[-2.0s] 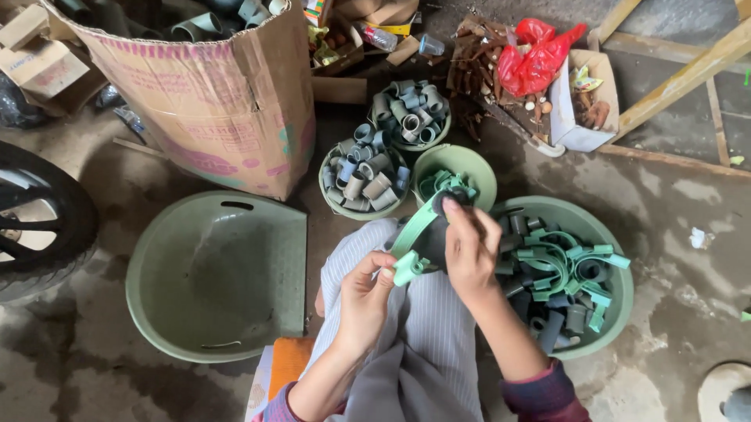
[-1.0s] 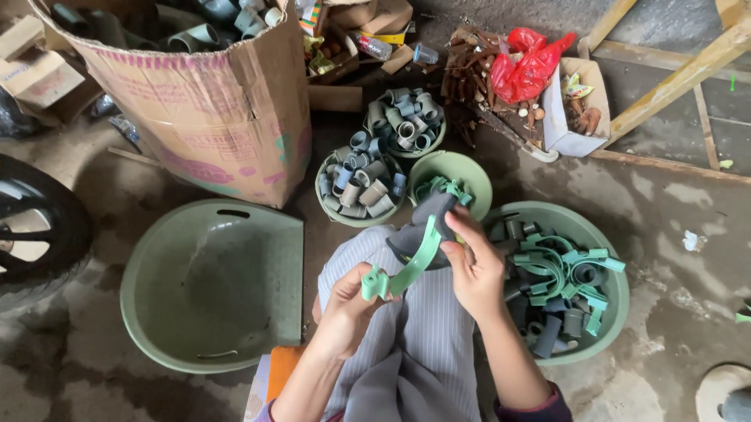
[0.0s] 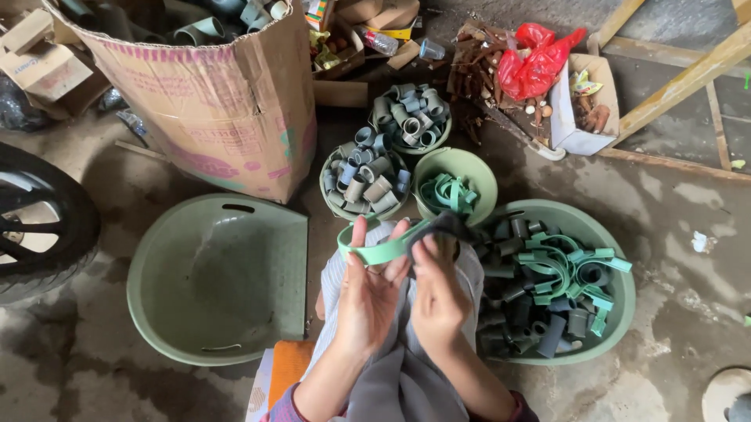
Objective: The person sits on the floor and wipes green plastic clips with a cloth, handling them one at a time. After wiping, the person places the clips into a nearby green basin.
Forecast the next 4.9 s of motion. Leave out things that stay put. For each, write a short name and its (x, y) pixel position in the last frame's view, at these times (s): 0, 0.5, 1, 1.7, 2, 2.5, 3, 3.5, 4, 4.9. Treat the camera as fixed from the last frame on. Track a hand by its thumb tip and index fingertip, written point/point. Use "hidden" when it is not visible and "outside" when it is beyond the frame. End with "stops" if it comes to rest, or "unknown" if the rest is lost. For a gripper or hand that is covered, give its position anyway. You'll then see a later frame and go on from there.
green plastic U-shaped clip: (380, 252) (375, 259) (362, 248) (400, 277) (403, 277) (407, 283) (415, 288) (418, 284) (431, 308) (352, 250)
dark gray and lime green cloth: (439, 232) (432, 241) (435, 245) (432, 252) (423, 259) (428, 256) (424, 251) (429, 247) (422, 251) (415, 269)
left hand: (353, 257)/(361, 221) (374, 267)/(396, 226) (370, 256)/(410, 226) (362, 294)/(403, 305) (379, 291)/(397, 306) (369, 294)/(406, 317) (372, 309)/(407, 327) (414, 315)/(404, 329) (425, 338)/(414, 339) (351, 271)/(393, 260)
right hand: (422, 268)/(422, 251) (410, 269)/(404, 252) (423, 279)/(401, 271) (425, 279)/(415, 250) (424, 277)/(417, 268) (435, 265)/(430, 257) (436, 273)/(429, 260) (438, 284)/(426, 277) (460, 249)/(445, 248) (409, 263)/(404, 260)

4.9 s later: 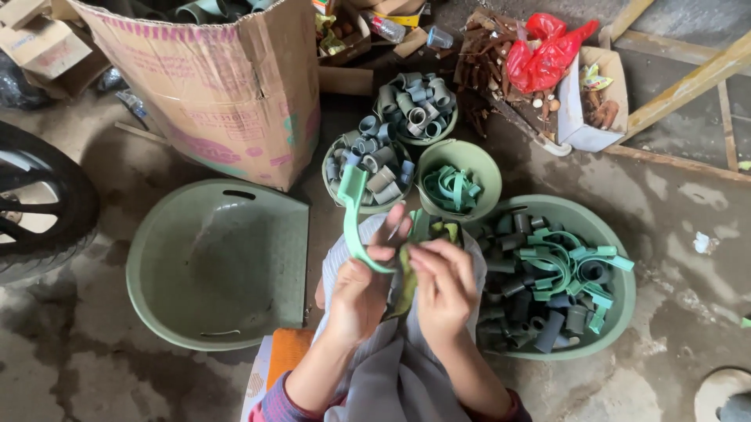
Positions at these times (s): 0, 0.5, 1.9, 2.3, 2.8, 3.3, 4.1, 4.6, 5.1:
green plastic U-shaped clip: (357, 240) (395, 256) (441, 205) (462, 181) (459, 177) (459, 177) (459, 177) hidden hidden
green plastic U-shaped clip: hidden hidden hidden hidden (550, 257) (550, 257) (541, 266) (591, 233) (401, 179)
dark gray and lime green cloth: (417, 260) (440, 246) (410, 267) (410, 267) (410, 267) (410, 267) (410, 267) (410, 267) (402, 277)
left hand: (355, 262)/(399, 252) (385, 298)/(419, 311) (447, 199)/(456, 200) (446, 180)/(443, 173) (445, 195)/(444, 182) (530, 249)/(537, 242) (518, 267)/(529, 262) (558, 239)/(571, 225) (386, 215)/(386, 205)
right hand: (414, 256)/(409, 252) (421, 274)/(417, 268) (495, 212)/(490, 196) (475, 196)/(479, 197) (471, 198)/(476, 191) (551, 283)/(559, 279) (543, 282)/(550, 266) (604, 247)/(616, 232) (425, 243)/(446, 222)

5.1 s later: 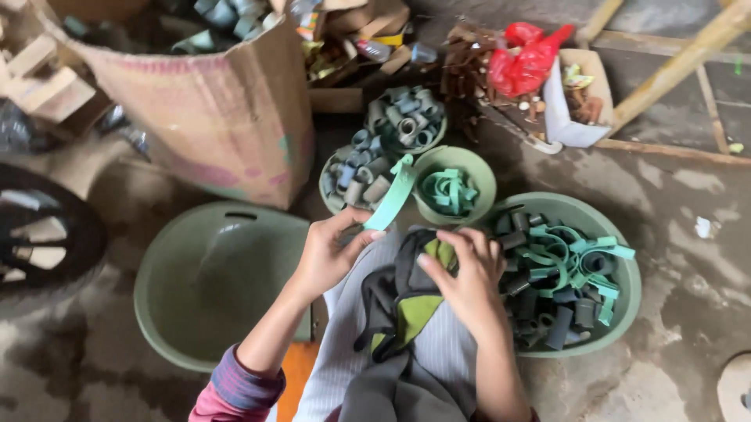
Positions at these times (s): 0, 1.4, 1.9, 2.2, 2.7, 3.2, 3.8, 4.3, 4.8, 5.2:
green plastic U-shaped clip: (392, 199) (460, 236) (455, 228) (452, 229) (441, 235) (422, 246) (451, 244) (456, 236) (459, 235) (449, 252)
dark gray and lime green cloth: (405, 295) (422, 289) (420, 291) (428, 285) (418, 284) (423, 283) (423, 293) (434, 288) (438, 290) (434, 284)
left hand: (381, 235)/(380, 225) (432, 266)/(416, 221) (440, 288)/(427, 239) (438, 299)/(428, 292) (432, 296)/(436, 272) (444, 284)/(437, 272) (437, 302)/(433, 294) (425, 296)/(433, 308) (420, 303)/(432, 312) (437, 306)/(440, 289)
right hand: (423, 260)/(442, 237) (442, 274)/(435, 265) (429, 278)/(436, 251) (430, 271)/(435, 257) (439, 291)/(439, 278) (447, 288)/(450, 289) (443, 284)/(441, 292) (466, 263)/(455, 271) (465, 258)/(459, 272) (444, 292)/(434, 294)

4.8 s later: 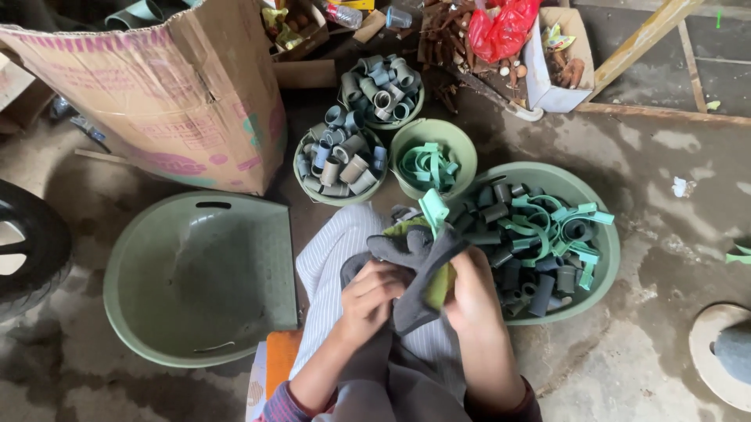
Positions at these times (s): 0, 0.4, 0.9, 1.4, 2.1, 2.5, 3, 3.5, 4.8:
green plastic U-shaped clip: (433, 215) (424, 233) (414, 264) (414, 265) (415, 296) (416, 288) (419, 290) (419, 284) (411, 322)
dark gray and lime green cloth: (418, 267) (413, 261) (423, 264) (423, 262) (419, 261) (441, 250) (440, 267) (436, 266) (405, 250)
left hand: (394, 288)/(409, 296) (414, 290)/(417, 271) (396, 288)/(400, 296) (390, 281)/(398, 289) (371, 297)/(395, 305) (383, 302)/(389, 319) (390, 303)/(398, 320) (391, 299)/(404, 316) (383, 310)/(390, 321)
right hand: (442, 236)/(436, 250) (421, 273)/(412, 276) (448, 267)/(444, 262) (446, 269)/(439, 254) (444, 283)/(451, 272) (499, 230)/(491, 216) (440, 259)/(443, 252) (436, 262)/(434, 251) (410, 273)/(416, 257)

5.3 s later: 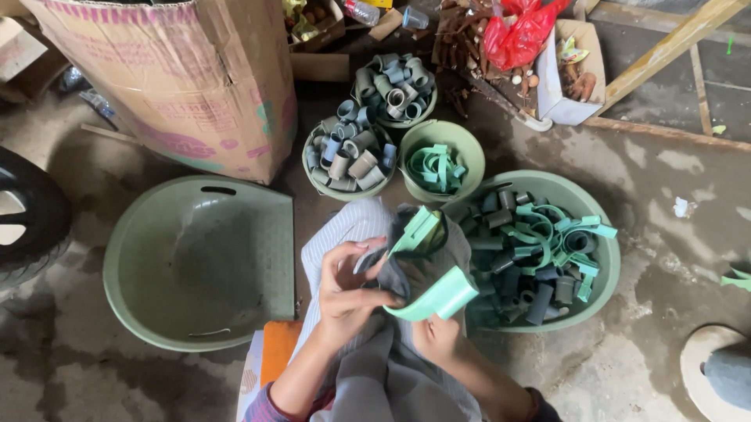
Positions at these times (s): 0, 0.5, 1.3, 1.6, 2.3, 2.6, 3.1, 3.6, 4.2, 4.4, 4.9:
green plastic U-shaped clip: (422, 302) (380, 251) (377, 269) (360, 240) (412, 230) (429, 231) (439, 234) (358, 222) (410, 182) (440, 153) (443, 163)
dark gray and lime green cloth: (417, 258) (445, 245) (423, 263) (421, 249) (424, 268) (421, 278) (426, 286) (402, 275) stops
left hand: (395, 296)/(397, 304) (370, 286)/(369, 292) (363, 267)/(372, 261) (367, 259)/(377, 245) (403, 269)/(412, 260) (394, 271)/(403, 279) (401, 281)/(411, 290) (367, 250)/(373, 252) (414, 212)/(418, 216) (440, 176)/(443, 180) (435, 175)/(430, 172)
right hand: (417, 303)/(409, 293) (490, 235)/(488, 237) (449, 252)/(435, 258) (425, 262)/(411, 257) (427, 263)/(430, 242) (424, 279)/(420, 261) (439, 273)/(433, 266) (423, 296)/(413, 267) (435, 224)/(439, 220) (456, 190)/(455, 188) (451, 171)/(449, 169)

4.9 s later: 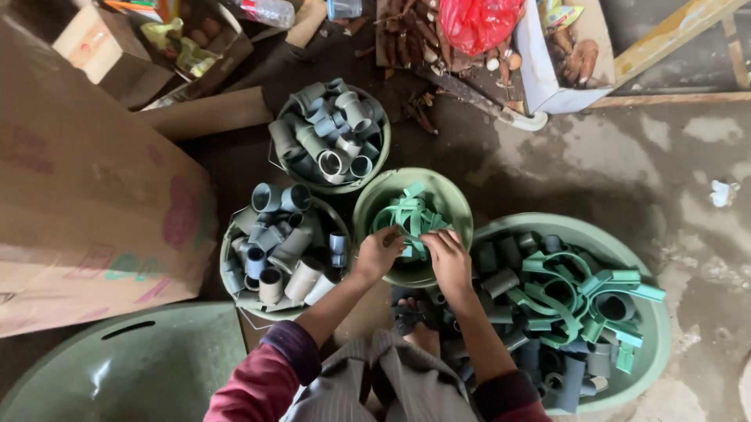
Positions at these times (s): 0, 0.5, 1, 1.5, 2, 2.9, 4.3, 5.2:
green plastic U-shaped clip: (552, 307) (552, 307) (553, 323) (574, 317) (403, 390) outside outside outside
left hand: (405, 240)/(398, 229) (462, 275)/(459, 254) (545, 340)/(544, 314) (579, 343)/(561, 328) outside outside outside outside
right hand: (424, 241)/(421, 241) (492, 301)/(494, 288) (546, 335)/(562, 325) (569, 363)/(599, 362) (423, 409)/outside outside outside outside

